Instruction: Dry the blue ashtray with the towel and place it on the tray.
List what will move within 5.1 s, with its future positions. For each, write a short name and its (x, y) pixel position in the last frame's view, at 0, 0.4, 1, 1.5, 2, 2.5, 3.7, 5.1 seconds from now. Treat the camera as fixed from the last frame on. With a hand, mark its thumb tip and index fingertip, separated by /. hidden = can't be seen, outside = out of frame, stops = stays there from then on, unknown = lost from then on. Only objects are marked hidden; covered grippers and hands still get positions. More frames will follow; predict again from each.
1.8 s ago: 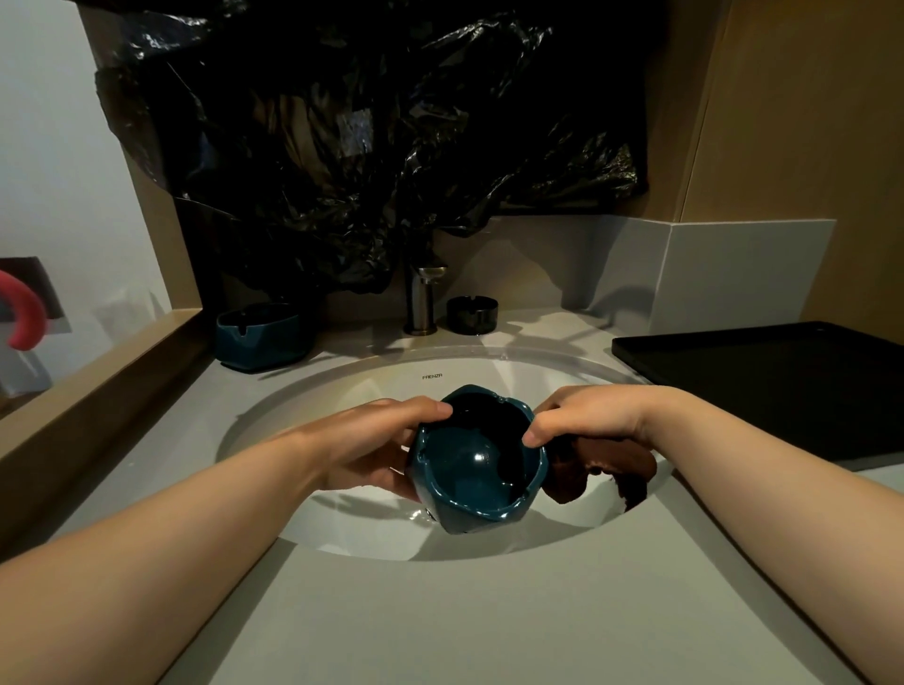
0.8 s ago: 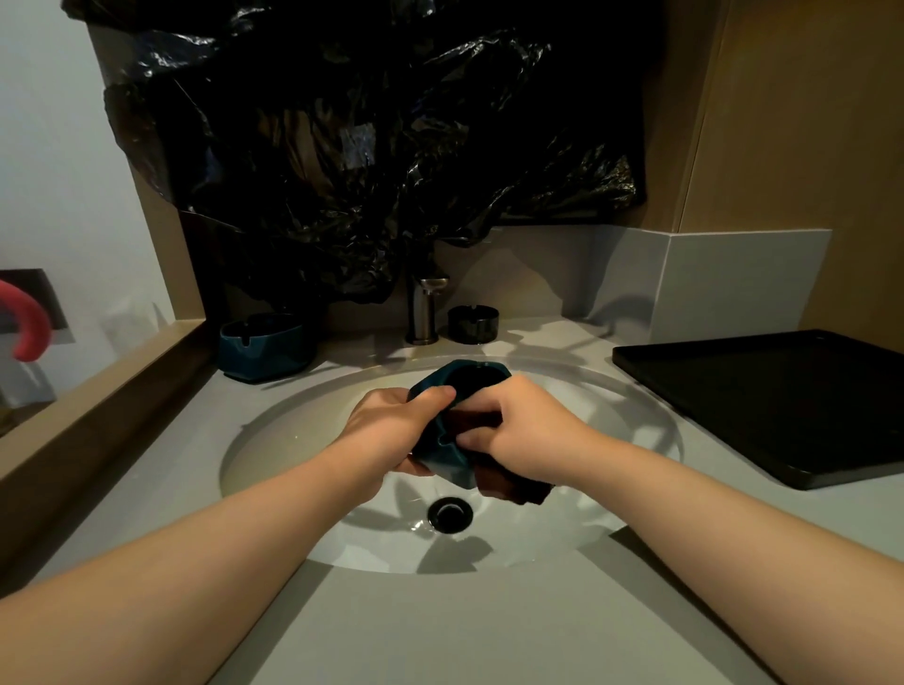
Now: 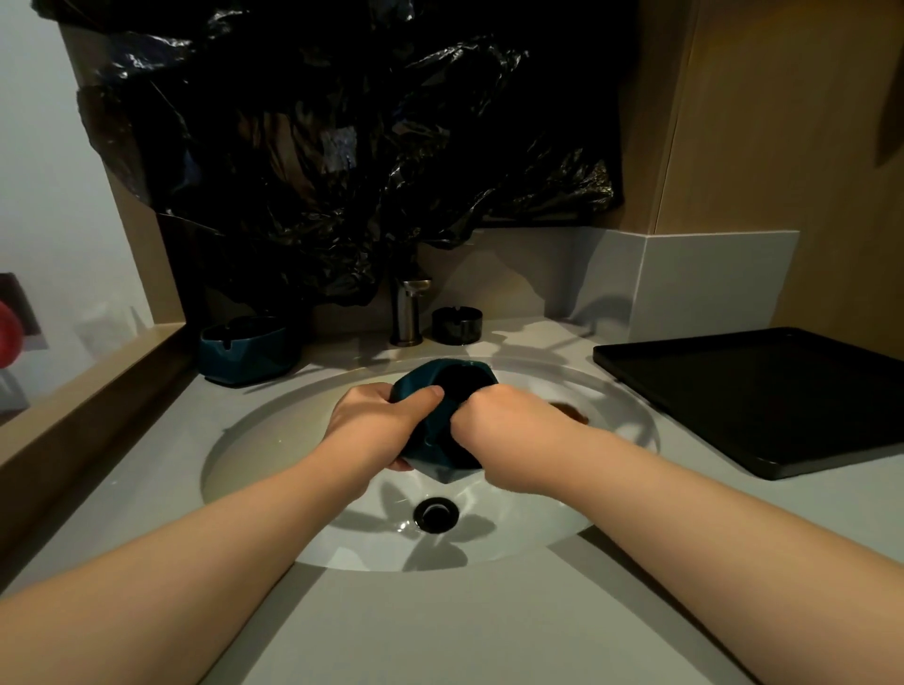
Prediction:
blue faceted ashtray: (439, 418) (441, 416) (451, 447) (444, 429) (445, 425) (441, 416) (627, 390) (699, 347)
brown towel: (568, 414) (495, 467) (543, 383) (514, 460) (515, 434) (472, 435) (738, 487) (738, 487)
left hand: (438, 384)/(426, 404) (439, 382)/(430, 401) (447, 401)/(430, 432) (438, 387)/(423, 419) (430, 382)/(418, 415) (431, 378)/(420, 406) (591, 348)/(566, 371) (663, 329)/(661, 340)
right hand: (481, 437)/(474, 450) (462, 430)/(428, 425) (507, 450)/(491, 446) (498, 435)/(449, 439) (513, 404)/(456, 414) (483, 427)/(445, 426) (734, 358)/(716, 340) (723, 326)/(733, 347)

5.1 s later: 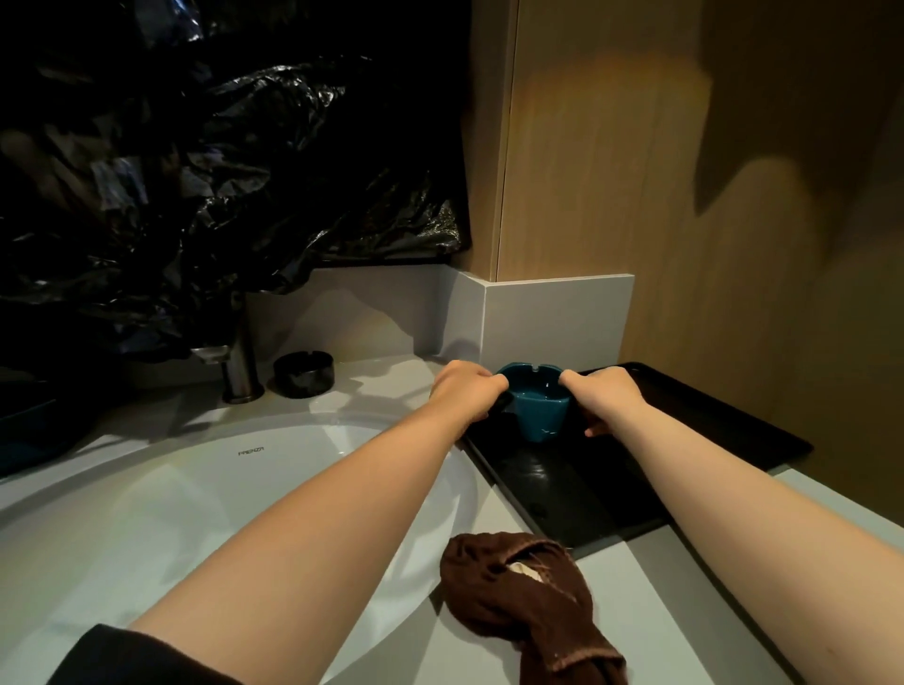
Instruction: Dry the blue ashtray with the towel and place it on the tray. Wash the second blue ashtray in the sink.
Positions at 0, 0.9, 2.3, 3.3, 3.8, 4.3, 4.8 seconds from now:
blue faceted ashtray: (534, 401) (508, 401) stops
blue faceted ashtray: (28, 427) (28, 427) (261, 464) (240, 445) (243, 452) (248, 461) (261, 437)
left hand: (503, 382)/(502, 392) outside (179, 456)/(203, 458) (174, 437)/(172, 452) (176, 441)/(169, 457) (189, 449)/(186, 459) (200, 455)/(213, 439)
right hand: (559, 376)/(573, 395) (226, 475)/(261, 431) (267, 435)/(276, 448) (250, 289)/(259, 278) (257, 276)/(258, 274) (250, 274)/(262, 261) (269, 418)/(277, 427)

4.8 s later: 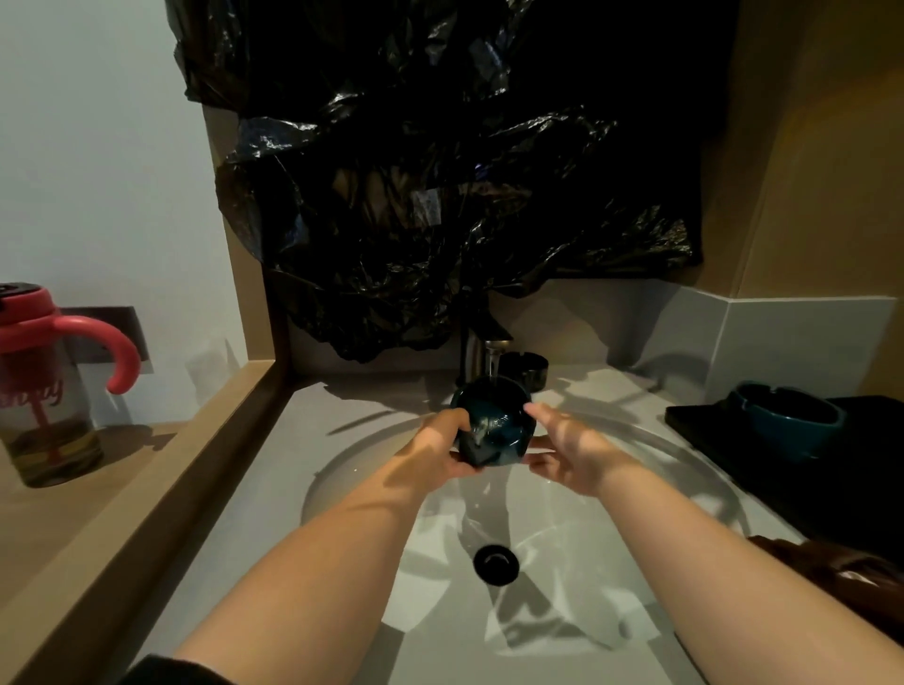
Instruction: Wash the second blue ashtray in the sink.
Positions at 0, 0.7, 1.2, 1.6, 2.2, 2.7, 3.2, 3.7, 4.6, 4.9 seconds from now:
blue faceted ashtray: (493, 422) (503, 450) (502, 434) (494, 438) (494, 465) (495, 449) (492, 454) (495, 461) (524, 458) (502, 442)
left hand: (471, 428)/(471, 418) (478, 429)/(490, 441) (476, 447)/(476, 416) (457, 454)/(468, 417) (467, 453)/(482, 436) (460, 464)/(473, 440) (455, 452)/(472, 439) (458, 452)/(478, 423) (489, 444)/(498, 465) (475, 419)/(480, 433)
right hand: (523, 406)/(518, 415) (516, 432)/(517, 432) (527, 442)/(520, 399) (512, 450)/(512, 421) (496, 453)/(495, 432) (500, 438)/(509, 432) (489, 445)/(502, 413) (508, 441)/(511, 442) (528, 425)/(533, 440) (514, 418)/(517, 431)

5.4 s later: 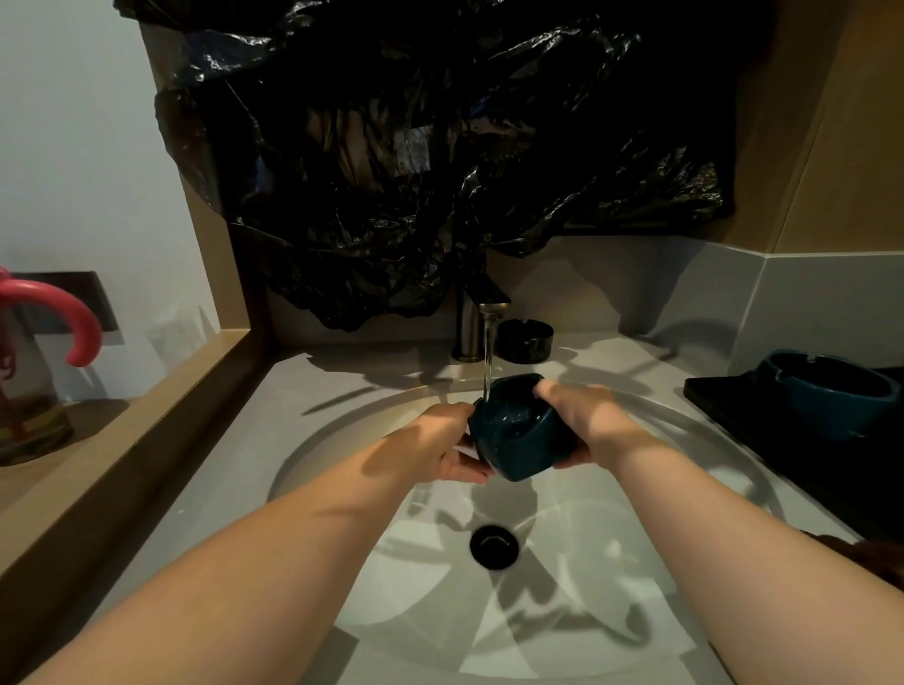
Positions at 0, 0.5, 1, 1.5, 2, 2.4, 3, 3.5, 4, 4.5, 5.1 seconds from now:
blue faceted ashtray: (521, 428) (491, 410) (478, 436) (498, 431) (496, 416) (491, 416) (525, 409) (499, 422) (468, 411) (475, 408) (505, 418)
left hand: (472, 415)/(493, 428) (450, 354)/(457, 379) (452, 425)/(460, 425) (456, 394)/(459, 426) (473, 369)/(481, 390) (474, 376)/(478, 399) (481, 387)/(492, 382) (473, 394)/(477, 406) (460, 396)/(466, 414) (460, 397)/(472, 417) (475, 385)/(483, 403)
right hand: (528, 392)/(536, 409) (509, 404)/(501, 411) (490, 394)/(483, 390) (510, 404)/(508, 420) (538, 402)/(516, 396) (517, 382)/(498, 405) (543, 383)/(525, 409) (517, 381)/(514, 413) (469, 397)/(494, 368) (488, 377)/(497, 367) (520, 384)/(513, 399)

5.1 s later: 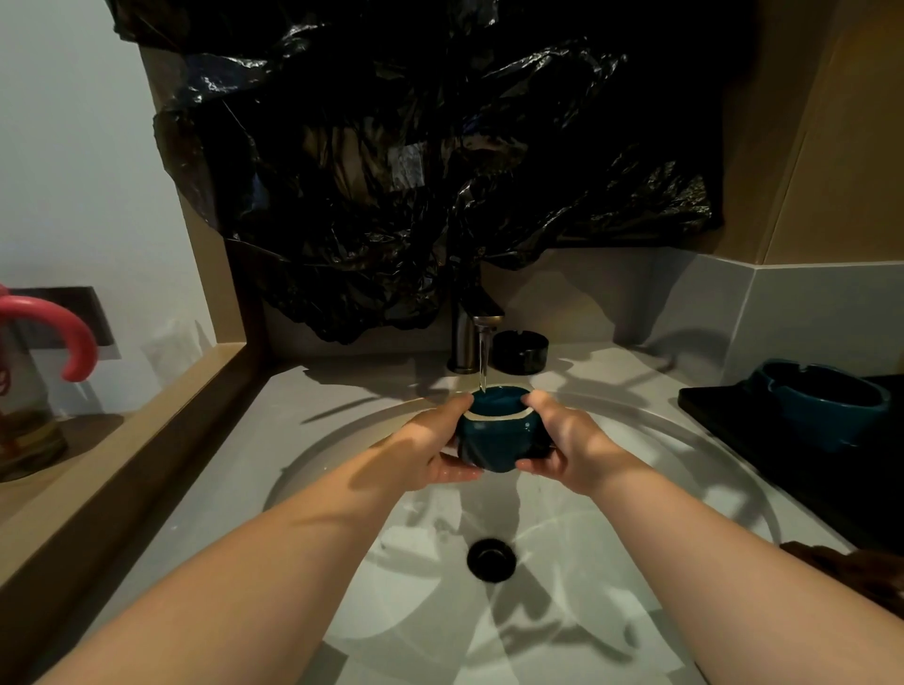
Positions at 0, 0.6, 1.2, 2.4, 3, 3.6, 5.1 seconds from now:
blue faceted ashtray: (501, 429) (472, 432) (485, 438) (481, 444) (486, 436) (480, 446) (487, 432)
left hand: (471, 397)/(479, 415) (446, 414)/(451, 430) (460, 403)/(472, 433) (472, 399)/(464, 417) (471, 390)/(460, 415) (472, 394)/(461, 421) (459, 396)/(465, 424)
right hand: (516, 395)/(509, 411) (510, 446)/(471, 394) (494, 454)/(502, 434) (492, 435)/(479, 439) (506, 463)/(480, 434) (512, 457)/(468, 428) (503, 393)/(493, 423)

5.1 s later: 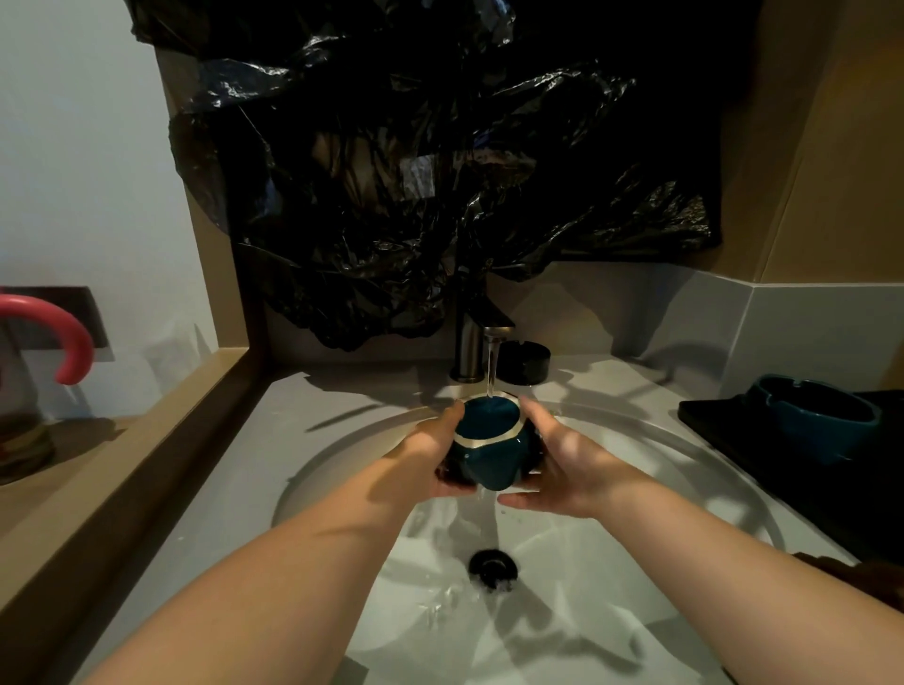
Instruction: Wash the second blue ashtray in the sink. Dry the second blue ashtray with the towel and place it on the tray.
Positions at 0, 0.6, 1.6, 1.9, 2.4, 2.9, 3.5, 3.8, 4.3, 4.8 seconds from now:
blue faceted ashtray: (493, 442) (488, 439) (520, 434) (511, 424) (504, 411) (522, 443) (519, 482) (521, 498) (480, 470) (507, 478)
brown towel: (862, 579) (862, 579) (862, 579) hidden hidden hidden hidden (852, 618) (669, 540) (592, 557)
left hand: (465, 405)/(470, 433) (467, 407)/(476, 450) (493, 421)/(498, 430) (492, 412)/(491, 417) (502, 426)/(476, 389) (494, 466)/(502, 409) (517, 470)/(483, 470) (521, 476)/(489, 489) (455, 430)/(442, 454) (488, 436)/(490, 460)
right hand: (510, 403)/(499, 433) (512, 454)/(493, 424) (538, 406)/(532, 420) (545, 364)/(565, 349) (548, 316)/(522, 258) (574, 378)/(558, 310) (779, 539)/(787, 493) (811, 635)/(816, 549) (622, 535)/(602, 441) (552, 536)/(541, 519)

